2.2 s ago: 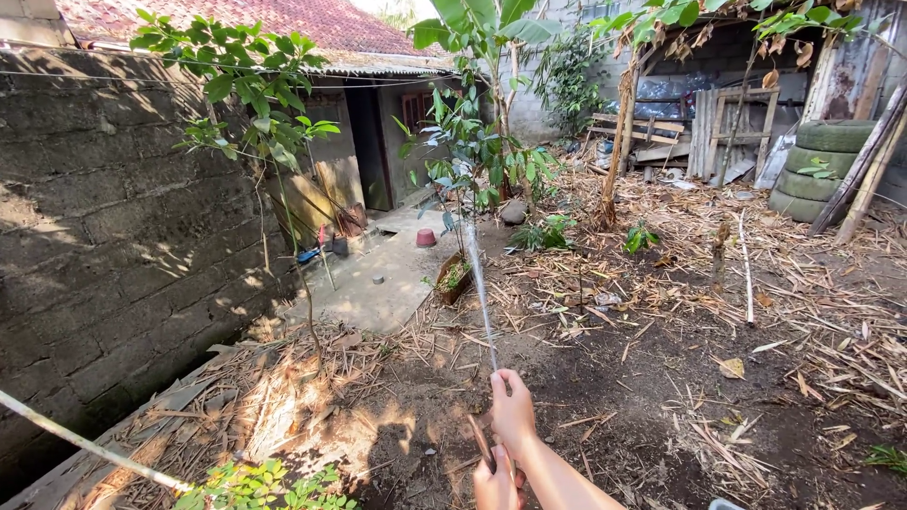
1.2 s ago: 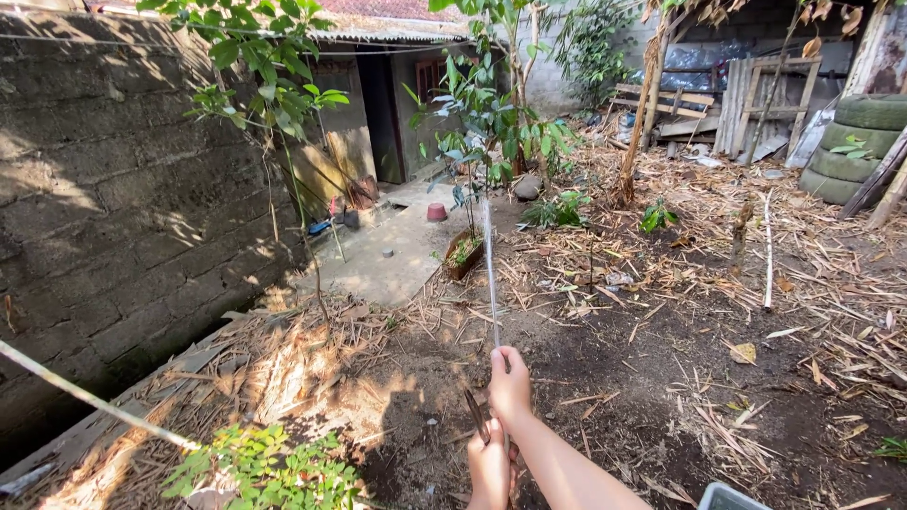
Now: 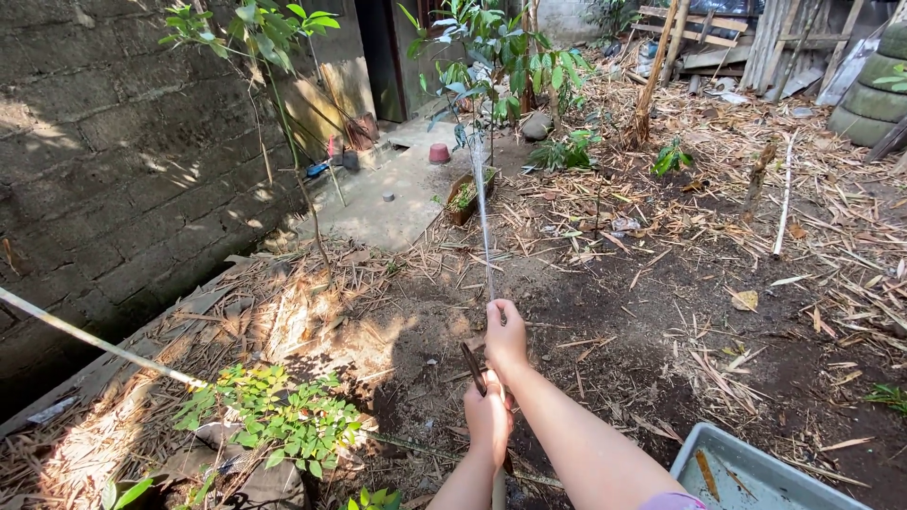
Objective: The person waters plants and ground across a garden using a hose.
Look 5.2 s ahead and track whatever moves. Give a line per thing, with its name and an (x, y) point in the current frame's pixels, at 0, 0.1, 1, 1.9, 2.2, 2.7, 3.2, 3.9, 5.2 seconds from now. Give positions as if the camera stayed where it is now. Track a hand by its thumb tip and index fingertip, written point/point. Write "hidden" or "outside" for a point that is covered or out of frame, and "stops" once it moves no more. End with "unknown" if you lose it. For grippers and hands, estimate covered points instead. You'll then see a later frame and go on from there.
garden hose: (502, 388) (502, 388) (505, 395) (505, 394) (506, 397) (504, 384) (484, 367) stops
slim dark metal garden tool: (475, 370) (475, 369) (478, 375) (478, 376) (478, 379) (477, 371) (458, 357) (455, 349) (463, 359)
left hand: (490, 370)/(502, 388) (490, 371)/(503, 386) (493, 376)/(504, 392) (493, 377)/(506, 388) (494, 380)/(506, 395) (493, 372)/(506, 386) (474, 360)/(488, 369) (469, 350)/(482, 348) (480, 359)/(488, 355)
right hand: (491, 303)/(486, 307) (490, 306)/(485, 310) (493, 311)/(488, 314) (492, 310)/(488, 315) (492, 312)/(488, 315) (493, 306)/(488, 309) (474, 292)/(469, 294) (473, 284)/(468, 287) (472, 301)/(467, 304)

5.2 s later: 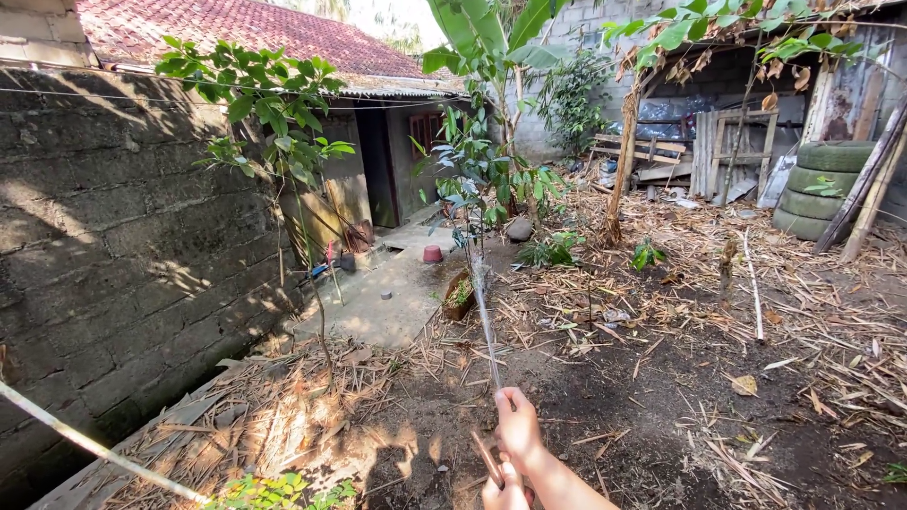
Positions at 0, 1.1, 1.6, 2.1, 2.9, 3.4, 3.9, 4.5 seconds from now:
left hand: (506, 459)/(513, 454) (506, 459)/(524, 466) (507, 459)/(524, 467) (507, 457)/(520, 457) (507, 457)/(525, 465) (506, 455)/(521, 475) (506, 455)/(523, 468) (505, 457)/(522, 468)

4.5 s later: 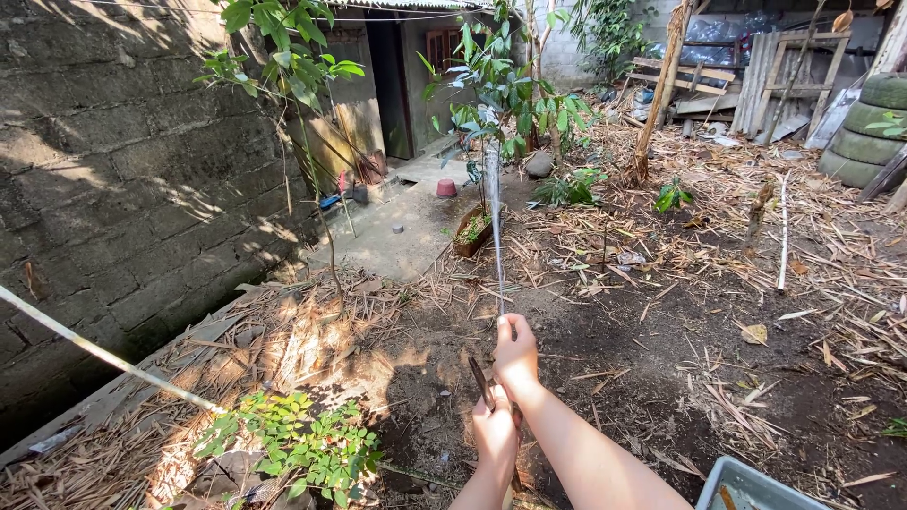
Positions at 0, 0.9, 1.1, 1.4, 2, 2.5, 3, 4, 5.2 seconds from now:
garden hose: (510, 399) (504, 387) (497, 375) (491, 365) (498, 372) (501, 371) (508, 370) (507, 386) (520, 400)
slim dark metal garden tool: (482, 382) (478, 375) (471, 362) (466, 355) (476, 369) (479, 370) (485, 364) (482, 370) (492, 372)
left hand: (498, 388)/(513, 398) (492, 376)/(507, 389) (485, 366)/(499, 379) (480, 359)/(492, 372) (491, 367)/(501, 375) (496, 372)/(501, 367) (500, 368)/(512, 376) (498, 376)/(508, 391) (511, 379)/(522, 398)
right hand: (502, 321)/(497, 323) (497, 309)/(493, 311) (490, 299)/(486, 304) (488, 294)/(483, 298) (496, 310)/(491, 315) (502, 311)/(497, 314) (509, 304)/(503, 309) (506, 309)/(502, 313) (523, 306)/(517, 311)

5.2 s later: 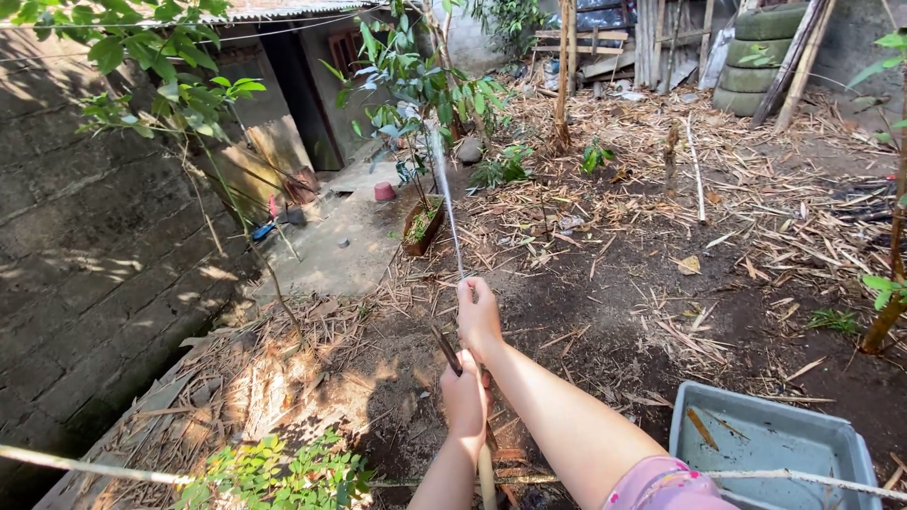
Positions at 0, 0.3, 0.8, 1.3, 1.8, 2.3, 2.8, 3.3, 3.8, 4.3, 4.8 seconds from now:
garden hose: (478, 368) (483, 355) (489, 305) (490, 299) (480, 305) (478, 307) (478, 315) (484, 322) (483, 323) (478, 305) (455, 290)
slim dark metal garden tool: (446, 350) (454, 343) (468, 304) (471, 305) (462, 314) (458, 313) (456, 311) (460, 314) (459, 313) (455, 298) (432, 286)
left hand: (465, 351)/(479, 365) (469, 342)/(484, 354) (481, 303)/(496, 304) (484, 302)/(493, 302) (476, 310)/(486, 313) (472, 309)/(483, 313) (470, 308)/(485, 313) (475, 314)/(491, 317) (474, 315)/(488, 312) (467, 299)/(484, 306) (445, 285)/(460, 289)
right hand: (461, 282)/(457, 288) (467, 275)/(463, 281) (476, 240)/(474, 244) (480, 243)/(477, 248) (470, 252)/(467, 257) (467, 253)/(464, 259) (463, 253)/(460, 259) (467, 254)/(464, 260) (466, 253)/(463, 260) (462, 239)/(459, 246) (443, 229)/(440, 236)

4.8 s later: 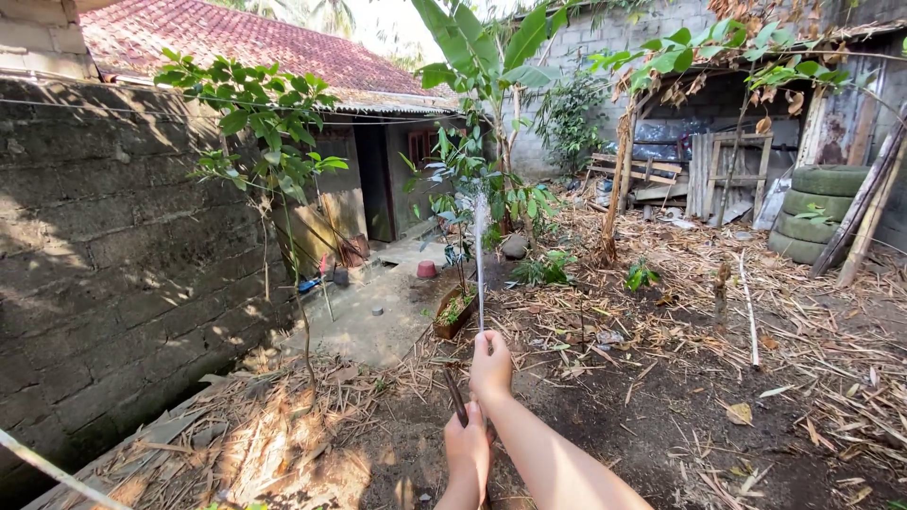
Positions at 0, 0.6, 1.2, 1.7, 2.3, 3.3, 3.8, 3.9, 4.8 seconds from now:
garden hose: (482, 408) (476, 426) (472, 427) (472, 430) (473, 432) (478, 440) (478, 442) (478, 442) (466, 484)
slim dark metal garden tool: (456, 398) (451, 418) (447, 420) (448, 420) (447, 420) (452, 424) (453, 426) (454, 426) (443, 484)
left hand: (471, 400)/(487, 408) (465, 422)/(476, 422) (462, 423)/(474, 427) (462, 426)/(476, 430) (462, 426)/(475, 440) (468, 428)/(482, 440) (469, 430)/(484, 442) (469, 429)/(485, 441) (461, 473)/(475, 484)
right hand: (481, 336)/(476, 343) (473, 353)/(470, 360) (466, 355)/(463, 362) (469, 356)/(466, 363) (470, 355)/(465, 363) (474, 360)/(469, 367) (476, 360)/(473, 367) (475, 361)/(472, 368) (458, 413)/(455, 420)

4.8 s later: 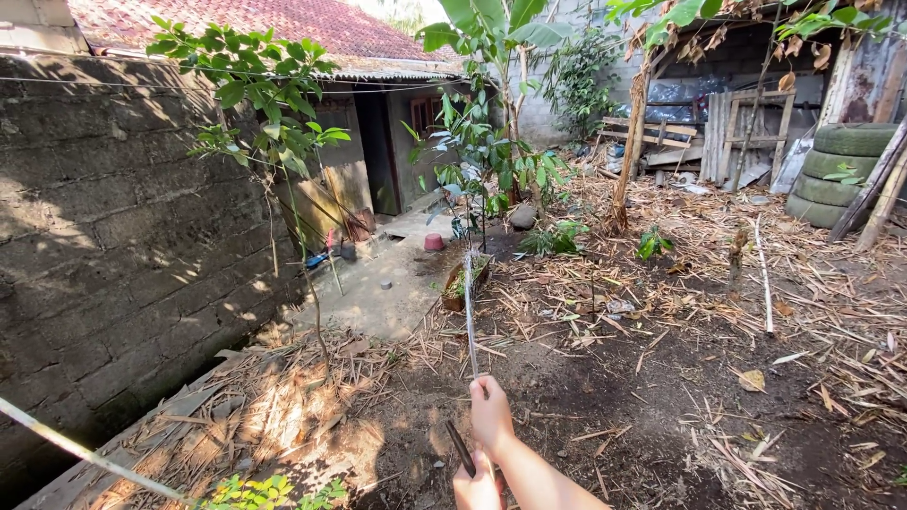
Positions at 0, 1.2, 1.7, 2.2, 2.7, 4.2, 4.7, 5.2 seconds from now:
slim dark metal garden tool: (461, 449) (465, 429) (463, 434) (466, 428) (460, 429) (456, 451) (467, 449) (470, 428)
right hand: (475, 381)/(472, 388) (482, 365)/(477, 371) (480, 369)/(476, 374) (482, 364)/(478, 369) (477, 364)/(472, 370) (467, 388)/(465, 397) (480, 388)/(477, 394) (486, 365)/(482, 372)

